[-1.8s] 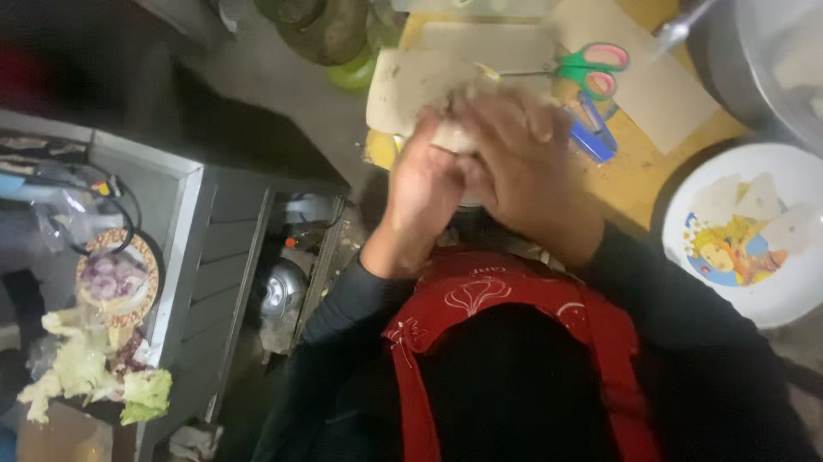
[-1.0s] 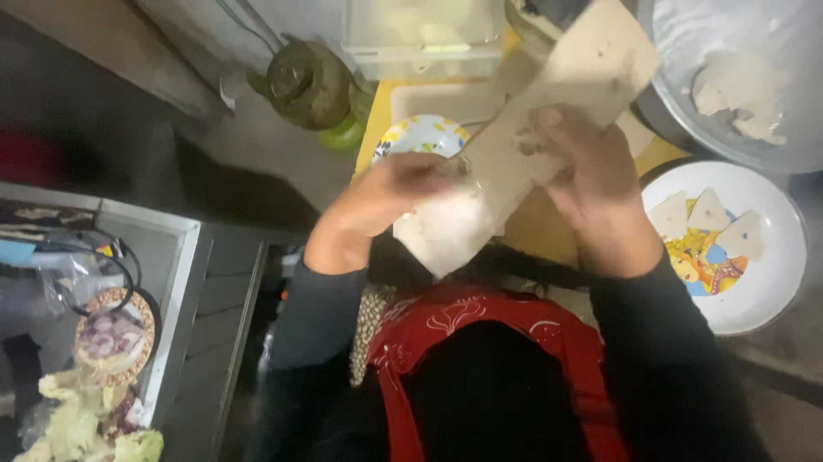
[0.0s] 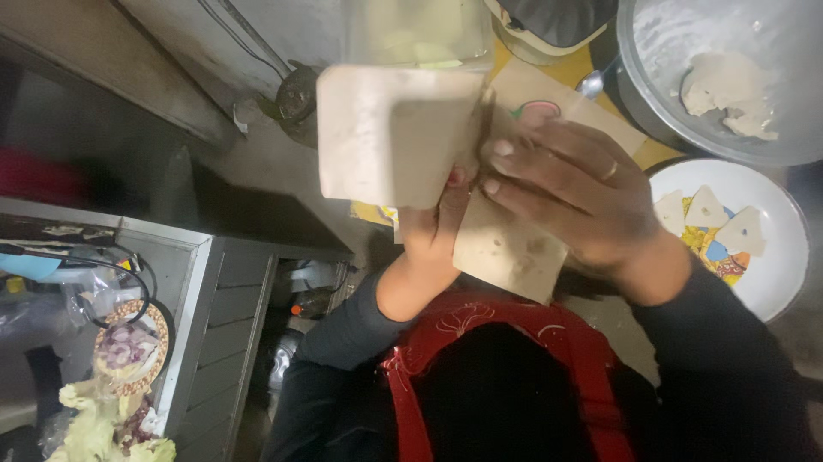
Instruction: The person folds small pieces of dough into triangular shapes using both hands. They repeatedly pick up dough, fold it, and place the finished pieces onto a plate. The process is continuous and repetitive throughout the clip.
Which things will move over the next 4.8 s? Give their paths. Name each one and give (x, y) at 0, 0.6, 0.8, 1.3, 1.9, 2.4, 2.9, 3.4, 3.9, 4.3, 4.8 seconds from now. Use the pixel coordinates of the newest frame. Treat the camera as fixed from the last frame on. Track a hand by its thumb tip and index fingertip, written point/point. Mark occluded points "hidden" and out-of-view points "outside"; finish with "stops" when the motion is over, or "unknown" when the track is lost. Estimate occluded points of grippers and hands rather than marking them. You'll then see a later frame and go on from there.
brown paper wrapper with grease spots: (457, 167) (515, 130) (505, 153) (491, 156) (512, 153) (522, 143) stops
left hand: (458, 185)/(460, 165) (496, 220)/(506, 165) (505, 220)/(517, 188) (509, 211)/(523, 206) (517, 208)/(531, 189) (530, 197)/(545, 181) (529, 200)/(551, 173) (532, 199)/(548, 173) (529, 205)/(551, 177) stops
right hand: (501, 200)/(491, 184) (536, 156)/(530, 130) (524, 170)/(518, 132) (515, 161)/(505, 143) (701, 99)/(711, 84) (663, 102)/(664, 95) (674, 105)/(670, 101) (688, 107)/(679, 101) (680, 113)/(673, 110) (642, 113)/(641, 111) (678, 112)/(675, 114)

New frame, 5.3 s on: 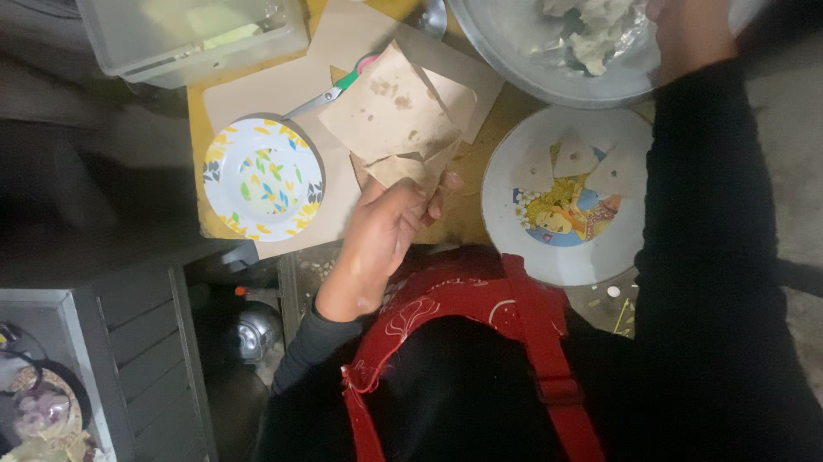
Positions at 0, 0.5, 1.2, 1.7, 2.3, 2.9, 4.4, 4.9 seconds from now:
brown paper wrapper with grease spots: (393, 118) (398, 120) (408, 131) (398, 135) (426, 153) (416, 162) (410, 161) (417, 154)
small piece of white dough: hidden hidden (633, 36) (510, 125) hidden hidden hidden hidden
left hand: (418, 191)/(439, 152) (419, 195)/(441, 155) (417, 207)/(443, 166) (424, 215)/(441, 182) (437, 239)/(467, 218) (453, 245)/(469, 216) (449, 233)/(461, 201) (450, 227)/(459, 190)
right hand: outside/(630, 6) outside outside/(654, 11) (541, 129)/(524, 106) (454, 217)/(436, 200) (456, 229)/(405, 190) (452, 244)/(403, 193) (462, 253)/(403, 213)

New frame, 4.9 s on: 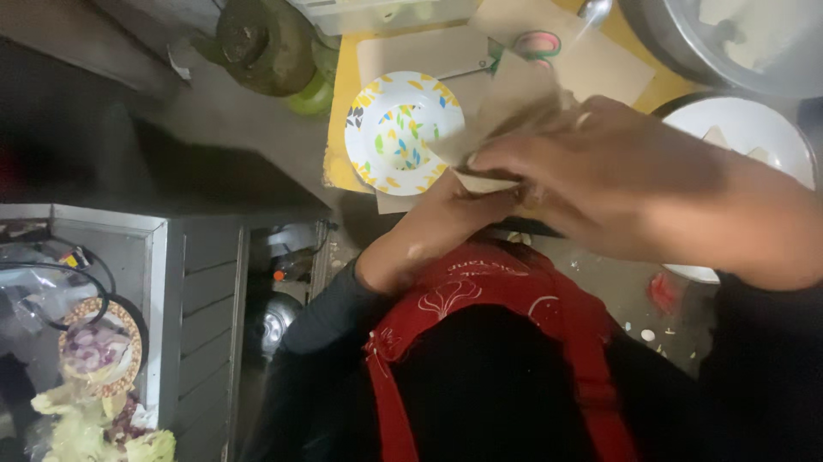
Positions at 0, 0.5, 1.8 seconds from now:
brown paper wrapper with grease spots: (504, 118) (472, 92) (521, 141)
left hand: (516, 199)/(530, 165) (484, 153)/(508, 153) (481, 155)/(490, 131)
right hand: (537, 215)/(487, 168) (571, 131)/(565, 93) (562, 141)/(535, 123)

